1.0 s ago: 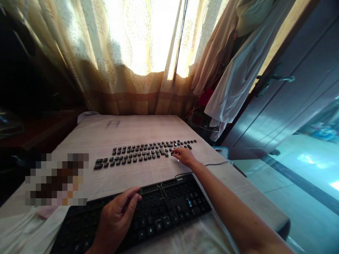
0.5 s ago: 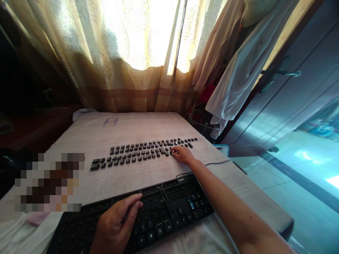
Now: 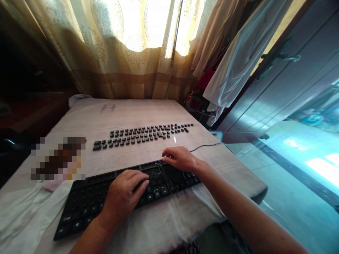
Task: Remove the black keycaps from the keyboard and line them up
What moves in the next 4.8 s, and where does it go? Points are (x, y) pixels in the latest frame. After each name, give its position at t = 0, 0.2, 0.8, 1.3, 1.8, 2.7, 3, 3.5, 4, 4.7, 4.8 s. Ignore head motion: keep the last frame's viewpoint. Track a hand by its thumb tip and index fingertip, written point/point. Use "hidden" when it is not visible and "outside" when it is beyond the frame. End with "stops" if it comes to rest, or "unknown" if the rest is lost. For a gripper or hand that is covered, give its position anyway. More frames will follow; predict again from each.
wire keycap puller with black handle: (161, 169) (161, 167) (202, 165) (213, 160) (201, 166) (182, 167) (182, 170) (183, 169) (190, 166) (169, 178) (165, 179)
left hand: (147, 181)/(148, 179) (153, 186)/(153, 180) (150, 187)/(154, 184) (156, 191)/(158, 183) (142, 204)/(148, 188) (145, 204)/(147, 189) (123, 201)/(125, 187) (132, 208)/(131, 186) (132, 208)/(131, 187) (148, 201)/(146, 183) (151, 195)/(150, 180)
right hand: (163, 158)/(162, 158) (160, 173)/(158, 164) (199, 158)/(192, 150) (201, 155)/(201, 152) (191, 160)/(188, 158) (175, 172)/(176, 171) (175, 175)/(175, 175) (177, 173)/(176, 176) (181, 167)/(179, 170) (159, 180)/(159, 182) (154, 181)/(155, 184)

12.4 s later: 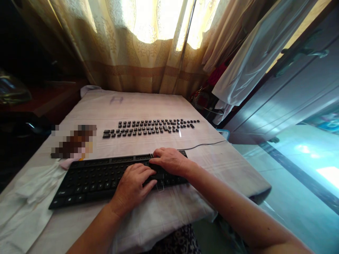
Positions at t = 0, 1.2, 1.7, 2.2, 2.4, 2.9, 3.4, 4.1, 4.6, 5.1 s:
wire keycap puller with black handle: (157, 170) (197, 148) (193, 157) (191, 159) (192, 156) (192, 157) (195, 164) (191, 162) (195, 164) (189, 166)
left hand: (154, 179)/(156, 173) (150, 174)/(153, 173) (150, 174)/(153, 171) (150, 175)/(152, 172) (150, 175)/(153, 172) (151, 175)/(152, 172) (152, 176)/(153, 173) (154, 182)/(157, 168) (155, 186)/(157, 169) (157, 185)/(157, 169)
right hand: (155, 164)/(151, 163) (190, 151)/(188, 152) (187, 161)/(184, 162) (185, 164)/(182, 164) (186, 162)/(184, 163) (186, 162)/(186, 163) (184, 167)/(187, 167) (184, 164)/(184, 167) (188, 162)/(187, 164) unknown

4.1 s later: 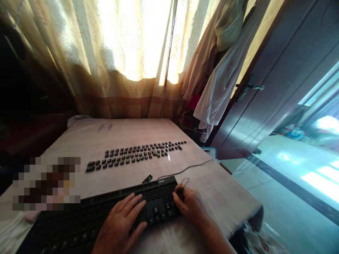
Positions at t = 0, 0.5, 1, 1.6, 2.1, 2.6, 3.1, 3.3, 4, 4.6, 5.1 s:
wire keycap puller with black handle: (180, 191) (184, 191) (177, 194) (166, 199) (174, 194) (197, 191) stops
small black keycap: hidden hidden hidden (150, 212) (147, 209) (145, 205) (147, 205) (146, 204) (170, 154) stops
left hand: (143, 222)/(145, 204) (145, 228)/(146, 204) (147, 226)/(147, 204) (151, 214)/(152, 207) (148, 211)/(146, 206) (143, 212)/(146, 200) (145, 212)/(147, 202) (145, 211)/(147, 200) (113, 200)/(116, 190) (114, 202)/(117, 191) (116, 201)/(119, 190)

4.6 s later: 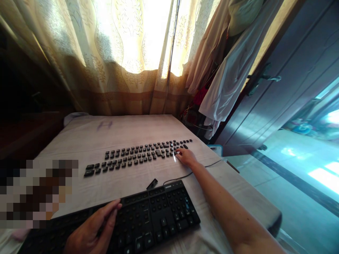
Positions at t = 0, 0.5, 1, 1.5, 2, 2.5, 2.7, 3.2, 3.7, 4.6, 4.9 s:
black keyboard: (122, 222) (122, 222) (122, 222) (122, 222) (122, 222) (130, 218) (127, 219) (128, 218) (146, 217) (166, 223) (166, 223)
wire keycap puller with black handle: (209, 198) (209, 198) (209, 198) (209, 198) (207, 194) (210, 205) (208, 206) (217, 201) (224, 197) (184, 213) (138, 245)
left hand: (115, 218)/(118, 202) (117, 218)/(121, 202) (117, 217)/(121, 202) (116, 219)/(119, 204) (80, 213)/(85, 200) outside/(45, 234) outside/(39, 238) outside/(40, 239) outside/(63, 243) (57, 242)/(72, 225) (80, 219)/(92, 209)
right hand: (177, 155)/(175, 151) (179, 154)/(175, 150) (179, 153)/(173, 149) (194, 160)/(190, 155) (205, 195)/(206, 191) (204, 193)/(204, 193) (202, 192)/(201, 189) (207, 193)/(210, 184) (213, 187)/(215, 187) (174, 206)/(182, 191) (134, 238)/(146, 209)

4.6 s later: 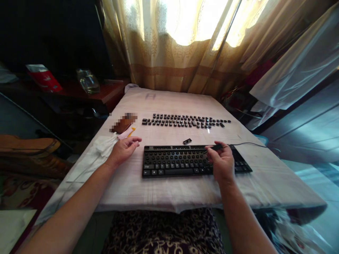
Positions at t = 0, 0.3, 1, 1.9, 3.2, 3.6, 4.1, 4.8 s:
wire keycap puller with black handle: (217, 147) (188, 149) (161, 161) (158, 166) (165, 165) (166, 164) (176, 166) (189, 154)
wide black Shift keycap: (148, 167) (148, 167) (148, 167) (148, 167) (148, 167) (148, 167) (117, 182) (143, 161)
left hand: (138, 142)/(141, 141) (145, 139)/(149, 138) (150, 143)/(152, 144) (151, 144)/(153, 146) (150, 144)/(152, 146) (134, 151)/(133, 152) (118, 177)/(119, 177) (144, 156)/(144, 155)
right hand: (208, 147)/(215, 143) (180, 150)/(186, 143) (157, 164)/(155, 159) (152, 165)/(150, 163) (158, 164)/(156, 160) (158, 164)/(157, 160) (167, 166)/(167, 163) (184, 158)/(187, 149)

